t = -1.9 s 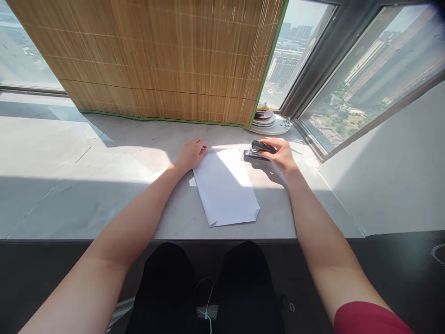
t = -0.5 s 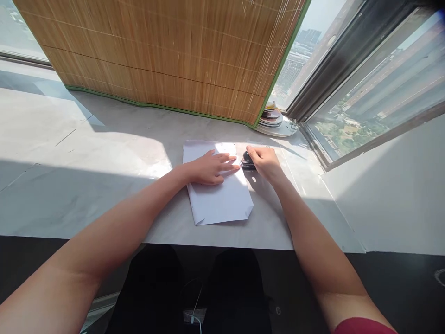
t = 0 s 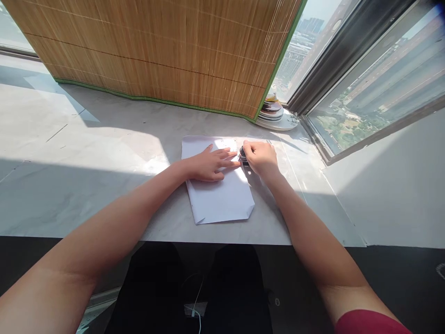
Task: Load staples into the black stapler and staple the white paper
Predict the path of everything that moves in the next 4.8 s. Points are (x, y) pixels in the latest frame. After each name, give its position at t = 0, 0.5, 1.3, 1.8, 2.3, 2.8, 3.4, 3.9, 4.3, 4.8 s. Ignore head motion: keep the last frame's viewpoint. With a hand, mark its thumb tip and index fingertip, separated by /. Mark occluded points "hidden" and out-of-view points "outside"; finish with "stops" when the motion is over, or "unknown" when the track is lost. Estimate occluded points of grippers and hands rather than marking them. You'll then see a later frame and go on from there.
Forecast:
black stapler with orange button: (245, 156) (244, 157) (253, 156) (254, 155) (226, 150) (262, 168) (271, 170) (272, 172) (233, 162) (187, 160)
white paper sheets: (218, 183) (218, 183) (218, 182) (216, 182) (217, 182) (256, 189) (261, 186) (263, 187) (223, 178) (180, 179)
left hand: (222, 177)/(242, 167) (222, 176)/(241, 167) (223, 176)/(240, 169) (222, 175)/(239, 167) (191, 107)/(190, 137) (174, 104)/(173, 131) (174, 107)/(172, 131) (168, 102)/(170, 126) (138, 91)/(142, 123) (91, 83)/(119, 122)
right hand: (243, 139)/(245, 158) (244, 140)/(243, 158) (234, 148)/(235, 155) (250, 156)/(254, 155) (221, 152)/(232, 156) (259, 172)/(264, 172) (293, 162)/(292, 174) (272, 153)/(269, 148) (223, 145)/(226, 134) (187, 135)/(187, 129)

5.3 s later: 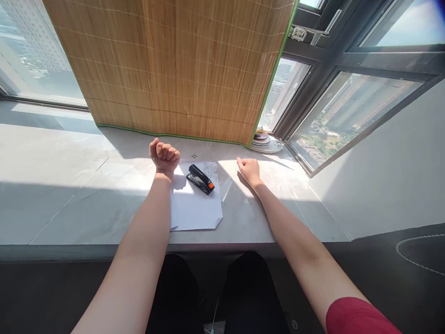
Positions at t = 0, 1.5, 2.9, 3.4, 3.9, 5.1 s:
black stapler with orange button: (200, 179) (235, 172) (235, 174) (234, 164) (244, 160) (233, 181)
white paper sheets: (196, 197) (233, 192) (237, 192) stops
small strip of staples: hidden hidden hidden hidden (219, 164) (233, 164)
left hand: (151, 132)/(161, 154) (226, 182)/(225, 171) (214, 155)/(219, 158) (216, 149)/(224, 164) (217, 157)/(222, 161) (228, 164)/(226, 160)
right hand: (236, 158)/(236, 170) (238, 173)/(233, 168) (243, 172)/(242, 167) (237, 167)/(232, 165) (241, 167)/(239, 161) (235, 169)/(228, 166)

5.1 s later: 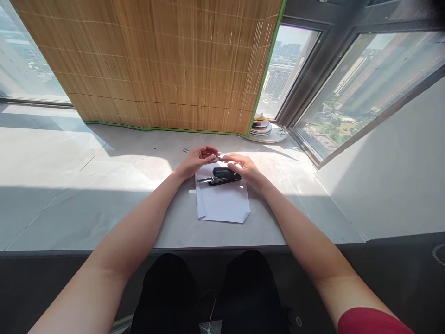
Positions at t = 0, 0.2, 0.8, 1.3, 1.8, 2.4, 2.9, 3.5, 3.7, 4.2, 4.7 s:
black stapler with orange button: (225, 176) (225, 176) (225, 176) (225, 176) (226, 176) (233, 163) (231, 165) (229, 173) (237, 163) (251, 157) (245, 163)
small strip of staples: (186, 150) (186, 150) (191, 153) (191, 149) (193, 149) (211, 156) hidden hidden hidden hidden hidden
small strip of staples: (220, 158) (225, 157) (263, 157) hidden hidden hidden (264, 156) (264, 156) hidden hidden hidden
left hand: (218, 158)/(217, 154) (219, 160)/(222, 155) (189, 156)/(194, 154) (191, 149)/(197, 148) (195, 147)/(198, 149) (216, 159)/(213, 155) (220, 170)/(219, 168) (224, 178)/(223, 164) (220, 167)/(219, 156) (199, 154)/(204, 155) (209, 156)/(211, 154)
right hand: (227, 163)/(220, 161) (227, 161)/(225, 159) (266, 161)/(263, 159) (239, 159)/(235, 158) (226, 181)/(221, 170) (232, 167)/(228, 159) (231, 170)/(227, 162) (226, 178)/(224, 170) (233, 166)/(234, 159) (247, 158)/(249, 153) (239, 162)/(237, 157)

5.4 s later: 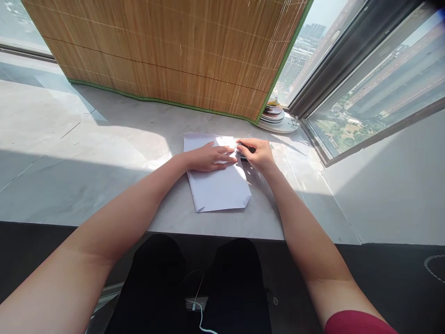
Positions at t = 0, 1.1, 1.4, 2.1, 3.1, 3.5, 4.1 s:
black stapler with orange button: (245, 153) (250, 149) (257, 142) (272, 170) (276, 174) (244, 167) (196, 156)
white paper sheets: (216, 175) (214, 174) (215, 173) (264, 185) (266, 184) (236, 179) (189, 172)
left hand: (225, 167)/(237, 164) (224, 166)/(235, 164) (225, 146)/(223, 150) (184, 101)/(177, 127) (172, 102)/(166, 125) (143, 93)/(144, 117) (105, 89)/(119, 116)
right hand: (238, 146)/(233, 144) (245, 152)/(242, 141) (252, 146)/(255, 142) (263, 168)/(272, 170) (288, 158)/(287, 164) unknown

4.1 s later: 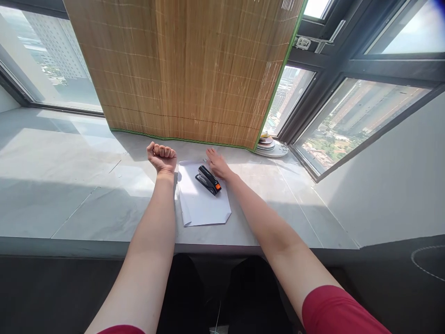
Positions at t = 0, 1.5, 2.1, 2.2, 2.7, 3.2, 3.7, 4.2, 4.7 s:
black stapler with orange button: (209, 180) (241, 186) stops
white paper sheets: (204, 194) (233, 196) (236, 198) stops
left hand: (151, 139)/(157, 155) (221, 164)/(212, 167) (224, 181)/(222, 179) (225, 182)/(222, 179) (218, 167)/(218, 168) (200, 161)/(200, 160) (213, 164)/(216, 164) (216, 168)/(219, 167) (216, 168)/(219, 168)
right hand: (209, 160)/(206, 153) (260, 174)/(253, 173) (256, 178)/(251, 175) (256, 178)/(252, 176) (260, 172)/(256, 173) (253, 180)/(253, 178) (259, 176)/(255, 177) (257, 176)/(252, 178) (257, 172)/(256, 175)

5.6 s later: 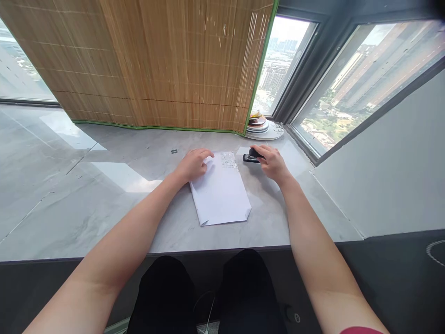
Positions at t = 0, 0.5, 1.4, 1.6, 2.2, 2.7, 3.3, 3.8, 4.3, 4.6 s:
black stapler with orange button: (255, 156) (250, 162) (250, 166) (245, 166) (242, 167) (247, 167) (216, 180) stops
left hand: (207, 163)/(215, 159) (217, 173)/(223, 164) (220, 182)/(231, 176) (221, 186)/(237, 178) (221, 187)/(238, 179) (218, 186)/(234, 178) (212, 170)/(218, 165) (210, 168)/(215, 163) (200, 147)/(207, 151) (200, 146)/(206, 150)
right hand: (253, 158)/(247, 147) (252, 165)/(242, 157) (246, 167)/(237, 162) (239, 154)/(243, 166) (236, 152)/(244, 169) (241, 174)/(238, 164) (212, 185)/(205, 170) (234, 179)/(226, 176) (234, 182)/(225, 179) (219, 192)/(212, 183)

